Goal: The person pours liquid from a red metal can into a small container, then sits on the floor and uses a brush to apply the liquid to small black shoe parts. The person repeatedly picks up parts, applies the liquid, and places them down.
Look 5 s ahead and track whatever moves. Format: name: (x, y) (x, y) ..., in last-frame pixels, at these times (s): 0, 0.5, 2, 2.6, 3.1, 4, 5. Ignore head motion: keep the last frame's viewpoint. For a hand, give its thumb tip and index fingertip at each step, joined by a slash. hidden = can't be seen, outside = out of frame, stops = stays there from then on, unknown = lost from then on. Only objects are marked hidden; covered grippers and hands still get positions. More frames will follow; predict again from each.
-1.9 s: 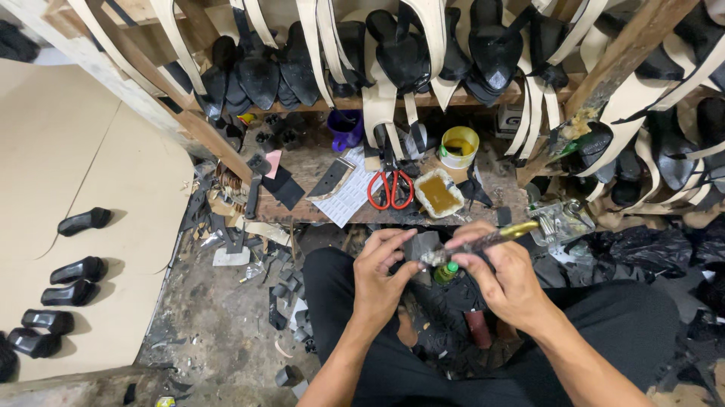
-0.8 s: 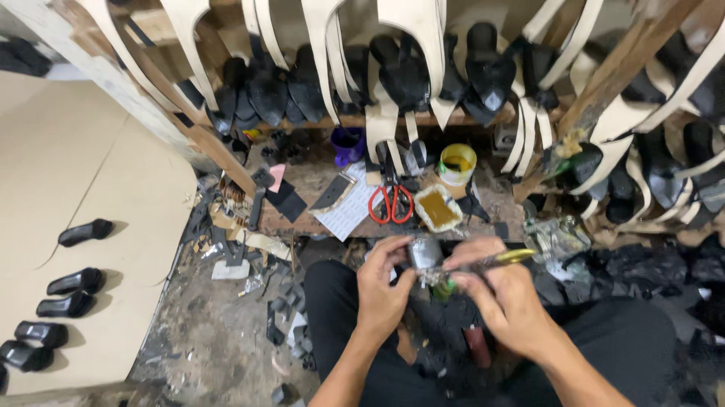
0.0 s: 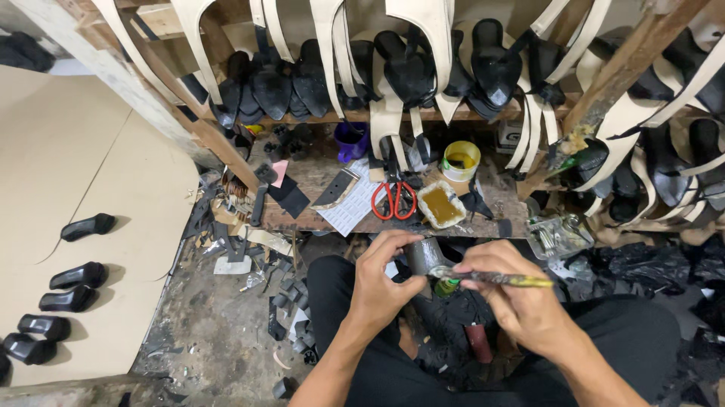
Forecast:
glue brush with yellow-tipped handle: (491, 277) (502, 272) (502, 282) (517, 253) (526, 252) (460, 287) (458, 212)
small black heel block: (424, 257) (429, 252) (432, 254) (432, 254) (426, 255) (429, 233) (398, 251)
left hand: (425, 275)/(421, 239) (426, 270)/(416, 233) (429, 269)/(422, 235) (436, 270)/(426, 233) (433, 273)/(417, 237) (432, 247)/(425, 215) (391, 258)/(385, 230)
right hand: (472, 275)/(463, 261) (477, 268)/(468, 252) (474, 273)/(471, 257) (480, 252)/(479, 243) (489, 259)/(486, 246) (463, 276)/(447, 257) (452, 218)/(450, 210)

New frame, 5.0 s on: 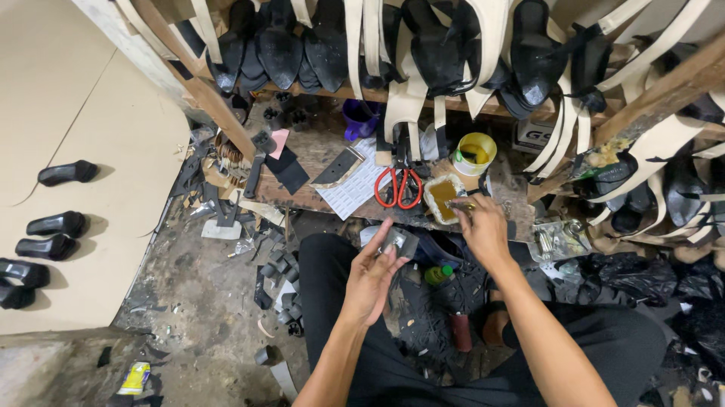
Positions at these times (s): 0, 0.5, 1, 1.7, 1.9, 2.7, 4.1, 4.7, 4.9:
glue brush with yellow-tipped handle: (464, 206) (483, 215) (517, 209) (504, 236) (519, 230) (548, 241) (494, 268) (516, 249) (505, 250)
small black heel block: (400, 242) (402, 237) (424, 236) (422, 227) (427, 228) (430, 223) (431, 236) (433, 238) (422, 229)
left hand: (392, 250)/(388, 219) (388, 249)/(390, 226) (408, 246)/(418, 221) (407, 233)/(422, 215) (410, 235)/(425, 215) (412, 233)/(424, 211) (414, 234)/(433, 218) (422, 240)/(439, 219) (409, 231)/(426, 214)
right hand: (458, 212)/(456, 203) (473, 220)/(472, 212) (488, 221)/(485, 211) (485, 244)/(478, 234) (490, 245)/(485, 233) (504, 247)/(497, 238) (478, 267)/(475, 253) (484, 245)/(484, 231) (483, 251)/(479, 236)

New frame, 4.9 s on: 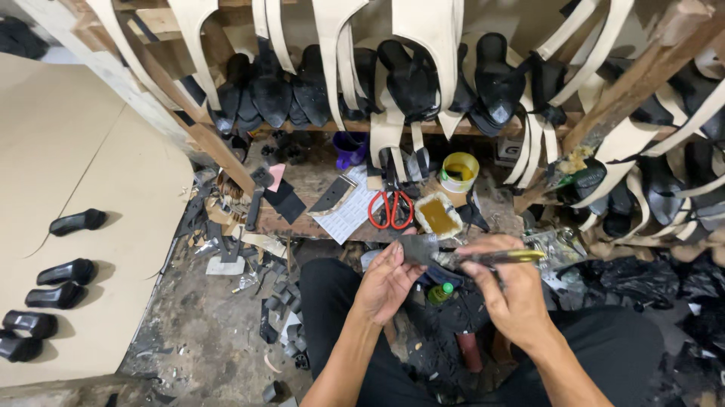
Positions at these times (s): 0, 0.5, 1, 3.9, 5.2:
glue brush with yellow-tipped handle: (489, 258) (478, 248) (560, 274) hidden (473, 221)
small black heel block: (418, 249) (418, 234) (295, 187) (293, 170) (293, 170)
left hand: (401, 250)/(417, 232) (401, 239)/(407, 221) (301, 181)/(286, 175) (258, 291)/(251, 292) (373, 275)/(385, 267)
right hand: (470, 261)/(464, 247) (460, 257)/(453, 247) (544, 255)/(541, 246) (540, 236)/(533, 237) (462, 231)/(459, 222)

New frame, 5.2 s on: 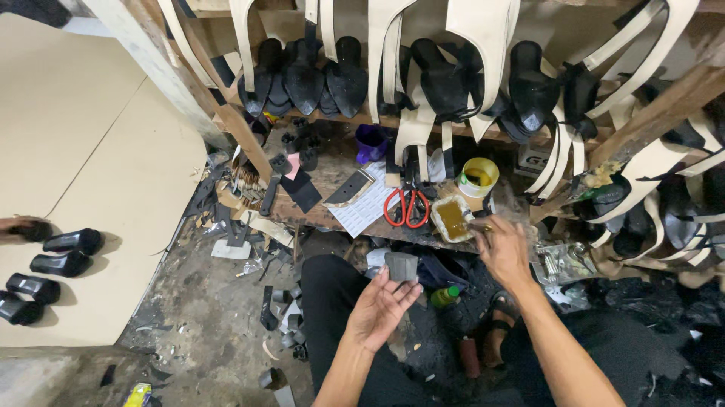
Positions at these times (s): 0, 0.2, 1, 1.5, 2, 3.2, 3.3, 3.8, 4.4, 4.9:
glue brush with yellow-tipped handle: (485, 227) (484, 232) (502, 240) (527, 239) (542, 238) (511, 257) (490, 273) (537, 254) (483, 295) (519, 258)
small black heel block: (401, 267) (406, 265) (436, 255) (439, 255) (418, 243) (434, 255) stops
left hand: (383, 272)/(395, 265) (391, 271)/(404, 262) (439, 279)/(430, 234) (437, 274)/(430, 230) (416, 255)/(413, 219) (438, 273)/(429, 239) (432, 274)/(427, 239) (436, 273)/(423, 229) (426, 272)/(431, 233) (442, 280)/(424, 231)
right hand: (473, 237)/(471, 228) (477, 239)/(479, 232) (478, 254)/(474, 244) (490, 254)/(486, 244) (501, 250)/(499, 238) (476, 260)/(476, 244) (470, 267)/(470, 252) (489, 259)/(487, 246) (474, 280)/(463, 258) (485, 262)/(482, 250)

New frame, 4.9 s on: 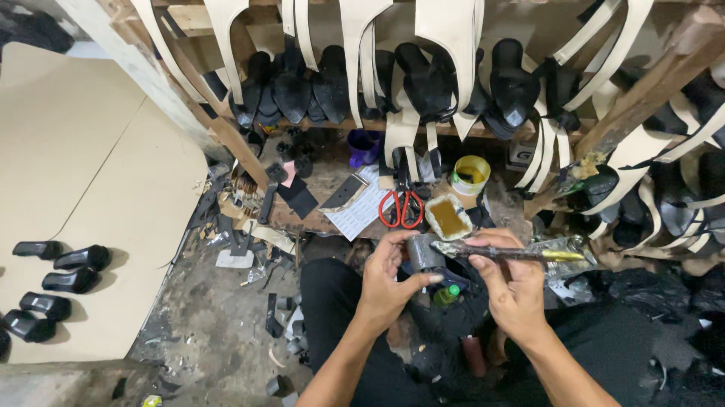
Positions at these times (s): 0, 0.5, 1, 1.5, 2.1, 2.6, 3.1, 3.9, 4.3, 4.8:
glue brush with yellow-tipped handle: (507, 252) (504, 280) (508, 297) (520, 267) (499, 238) (497, 256) (468, 295) (510, 261) (494, 247) (519, 247)
small black heel block: (424, 252) (425, 252) (419, 246) (419, 243) (436, 262) (426, 250) (430, 251) (430, 248) (434, 248) (427, 241)
left hand: (435, 278)/(415, 231) (430, 273)/(419, 228) (425, 267)/(410, 223) (423, 262)/(415, 216) (438, 276)/(440, 240) (425, 269)/(421, 230) (430, 269)/(427, 230) (438, 273)/(431, 231) (442, 273)/(434, 232) (419, 250)/(417, 233)
right hand: (475, 259)/(471, 246) (468, 260)/(471, 248) (460, 271)/(465, 261) (478, 257)/(479, 243) (479, 248)/(473, 235) (470, 259)/(469, 244) (454, 278)/(452, 258) (471, 274)/(467, 258) (464, 255)/(464, 241) (479, 248)/(481, 232)

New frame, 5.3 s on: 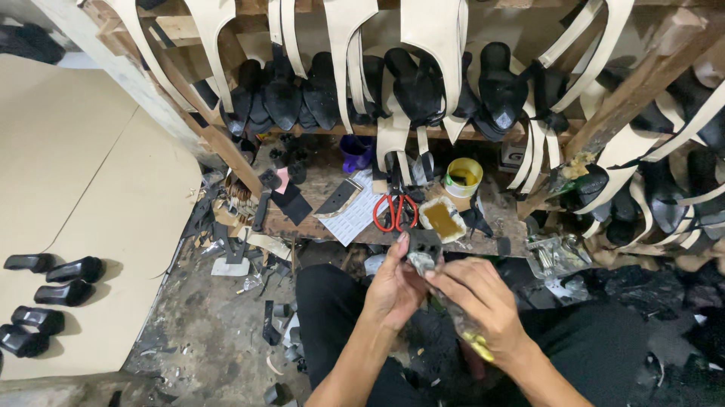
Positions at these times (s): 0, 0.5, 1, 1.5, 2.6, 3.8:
glue brush with yellow-tipped handle: (451, 308) (466, 296) (445, 305) (474, 279) (521, 245) (452, 286)
left hand: (403, 240)/(419, 239) (399, 238)/(411, 230) (403, 239)/(414, 232) (397, 235)/(406, 228) (404, 247)/(414, 231) (402, 239)/(407, 223)
right hand: (443, 288)/(442, 268) (459, 283)/(453, 260) (441, 287)/(432, 265) (454, 273)/(452, 257) (479, 243)/(481, 228) (453, 281)/(439, 256)

